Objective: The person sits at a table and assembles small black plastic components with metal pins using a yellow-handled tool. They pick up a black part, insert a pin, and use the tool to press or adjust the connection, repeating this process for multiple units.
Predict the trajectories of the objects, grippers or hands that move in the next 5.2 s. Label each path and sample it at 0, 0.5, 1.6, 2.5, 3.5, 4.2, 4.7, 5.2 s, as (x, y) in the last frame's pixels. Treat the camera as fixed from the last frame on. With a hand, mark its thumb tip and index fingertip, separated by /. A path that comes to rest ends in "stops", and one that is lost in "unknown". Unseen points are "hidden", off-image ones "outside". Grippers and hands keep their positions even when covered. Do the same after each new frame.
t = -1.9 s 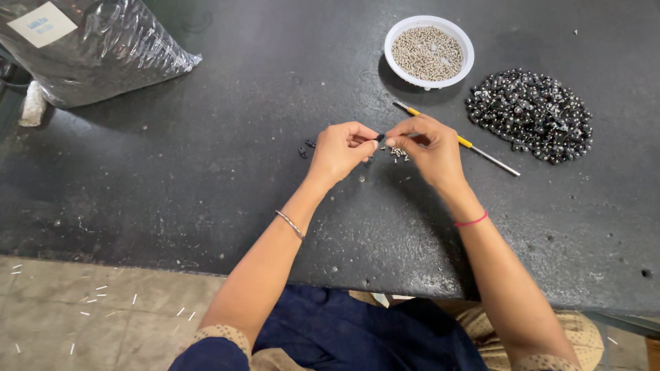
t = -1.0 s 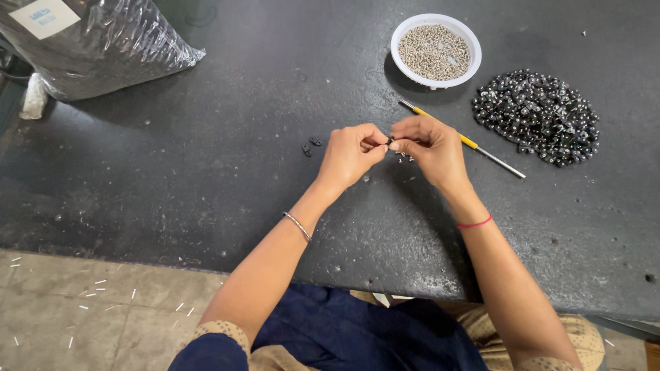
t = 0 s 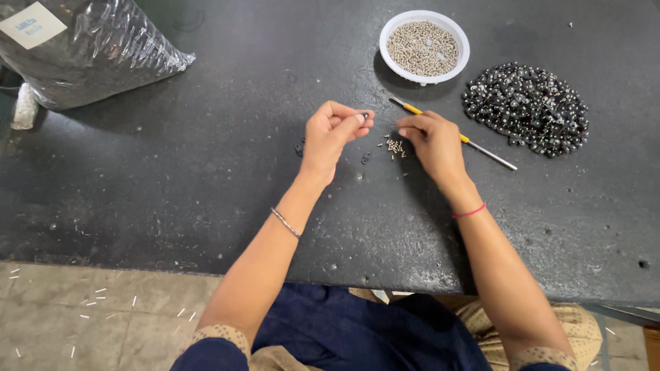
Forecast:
yellow-handled metal tool: (454, 133) (454, 133) (454, 133) (454, 133) (401, 138) (399, 127) (397, 127) (380, 142)
small black plastic part: (365, 115) (368, 111) (390, 112) (366, 127) (314, 120) (299, 114) (298, 117) (297, 126)
left hand: (359, 115)/(357, 115) (366, 118)/(368, 106) (387, 119)/(385, 114) (364, 136)/(363, 129) (312, 123)/(316, 113) (295, 119)/(302, 111) (294, 122)/(300, 114) (299, 131)/(300, 121)
right hand: (402, 131)/(400, 122) (391, 136)/(390, 130) (398, 110)/(403, 107) (375, 126)/(372, 123) (387, 123)/(387, 113) (350, 130)/(348, 120) (347, 131)/(346, 121) (344, 140)/(341, 132)

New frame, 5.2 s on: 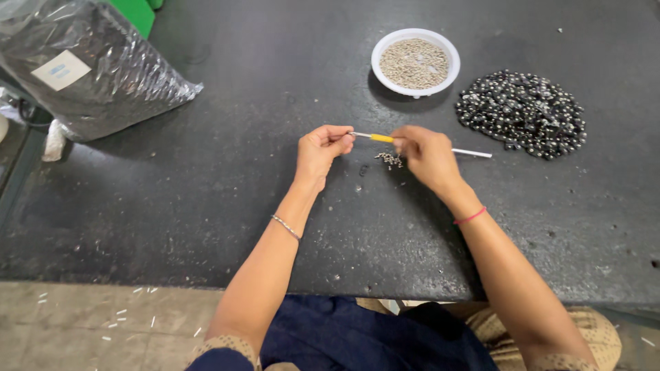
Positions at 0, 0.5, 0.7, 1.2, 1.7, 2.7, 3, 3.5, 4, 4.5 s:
yellow-handled metal tool: (421, 144) (407, 139) (409, 138) (402, 138) (403, 134) (420, 140) (420, 140) (417, 139) (425, 139) (425, 139)
small black plastic part: (350, 133) (347, 132) (349, 131) (349, 129) (350, 126) (353, 130) (352, 133) (350, 130) (372, 146) hidden
left hand: (351, 137)/(352, 128) (348, 137)/(348, 128) (349, 134)/(347, 125) (350, 133)/(348, 125) (351, 130)/(349, 122) (354, 134)/(354, 127) (353, 137)/(353, 129) (350, 135)/(349, 127) (371, 143)/(367, 126) (329, 120)/(323, 108)
right hand: (397, 141)/(394, 134) (395, 139)/(397, 134) (391, 142)/(398, 135) (391, 145)/(401, 133) (397, 137)/(405, 130) (395, 132)/(396, 137) (399, 137)/(395, 137) (393, 134)/(395, 137) (375, 143)/(371, 140) (534, 82)/(534, 75)

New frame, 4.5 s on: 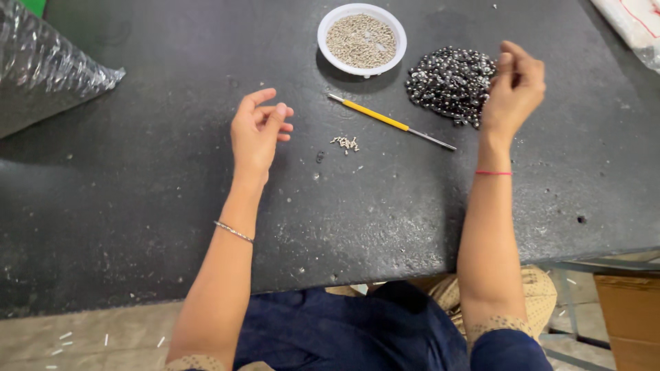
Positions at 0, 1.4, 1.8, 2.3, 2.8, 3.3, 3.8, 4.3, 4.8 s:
small black plastic part: (320, 157) (309, 139) (317, 130) (317, 135) (322, 137) (328, 132) (301, 120) (317, 123) (328, 127)
left hand: (283, 107)/(275, 94) (307, 145)/(307, 136) (313, 136)/(310, 134) (314, 142)/(310, 141) (316, 143)/(315, 142) (324, 139)/(321, 134) (301, 124)/(299, 120) (311, 131)/(314, 124) (325, 135)/(323, 131)
right hand: (506, 52)/(505, 44) (338, 137)/(337, 133) (320, 135)/(327, 129) (320, 138)/(326, 131) (328, 134)/(321, 130) (332, 131)/(330, 128) (347, 145)/(341, 135) (336, 134)/(339, 128) (333, 130)/(336, 126)

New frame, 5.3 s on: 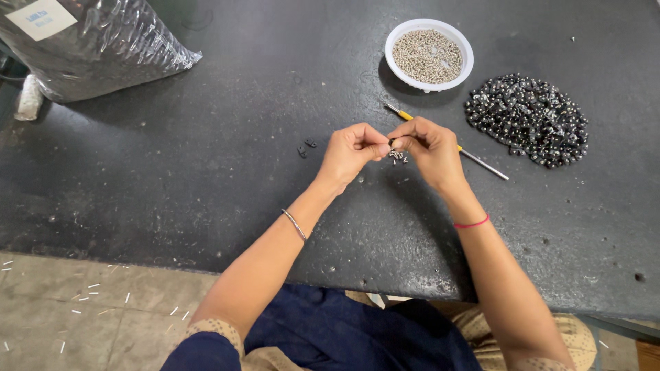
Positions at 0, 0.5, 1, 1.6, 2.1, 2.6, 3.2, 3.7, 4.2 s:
yellow-handled metal tool: (447, 141) (447, 141) (448, 147) (435, 149) stops
small black plastic part: (391, 142) (393, 143) (368, 123) (357, 120) (362, 121) (361, 126) stops
left hand: (385, 147)/(383, 143) (388, 148)/(389, 132) (367, 127)/(372, 117) (354, 124)/(360, 115) (359, 123)/(363, 115) (360, 130)/(363, 120) stops
right hand: (397, 140)/(394, 137) (402, 138)/(396, 134) (436, 133)/(438, 130) (413, 143)/(414, 133) (408, 144)/(410, 132) (410, 148)/(410, 136) (414, 144)/(411, 144) (412, 139)/(411, 146) (411, 147)/(415, 140)

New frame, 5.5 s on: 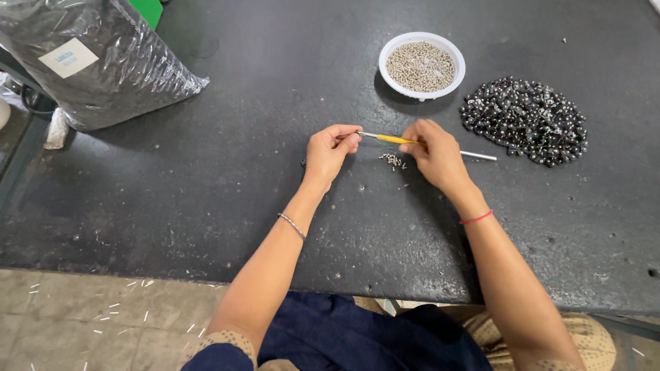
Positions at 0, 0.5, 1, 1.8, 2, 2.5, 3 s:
yellow-handled metal tool: (427, 145) (427, 145) (429, 149) (452, 154) (450, 147) stops
small black plastic part: (359, 133) (357, 132) (357, 133) (365, 134) (378, 143) hidden hidden
left hand: (357, 138)/(360, 129) (356, 137)/(358, 128) (357, 138)/(360, 129) (359, 136)/(361, 121) (374, 141)/(375, 122) (301, 115)/(299, 108) (324, 147)/(319, 138)
right hand: (405, 146)/(412, 141) (403, 143)/(408, 138) (401, 140)/(401, 143) (403, 130)/(407, 121) (379, 146)/(378, 139) (498, 105)/(500, 96) (419, 117)/(415, 111)

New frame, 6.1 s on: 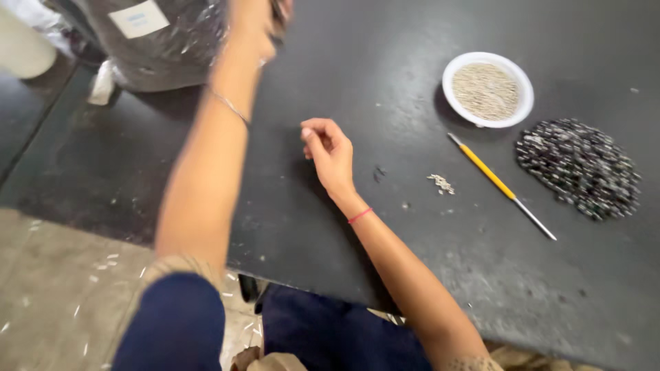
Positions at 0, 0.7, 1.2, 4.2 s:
handful of black plastic parts: hidden (389, 168) (382, 153) hidden
right hand: (308, 134)/(307, 131) (424, 133)/(408, 123) (414, 128)/(412, 119) (371, 128)/(380, 110)

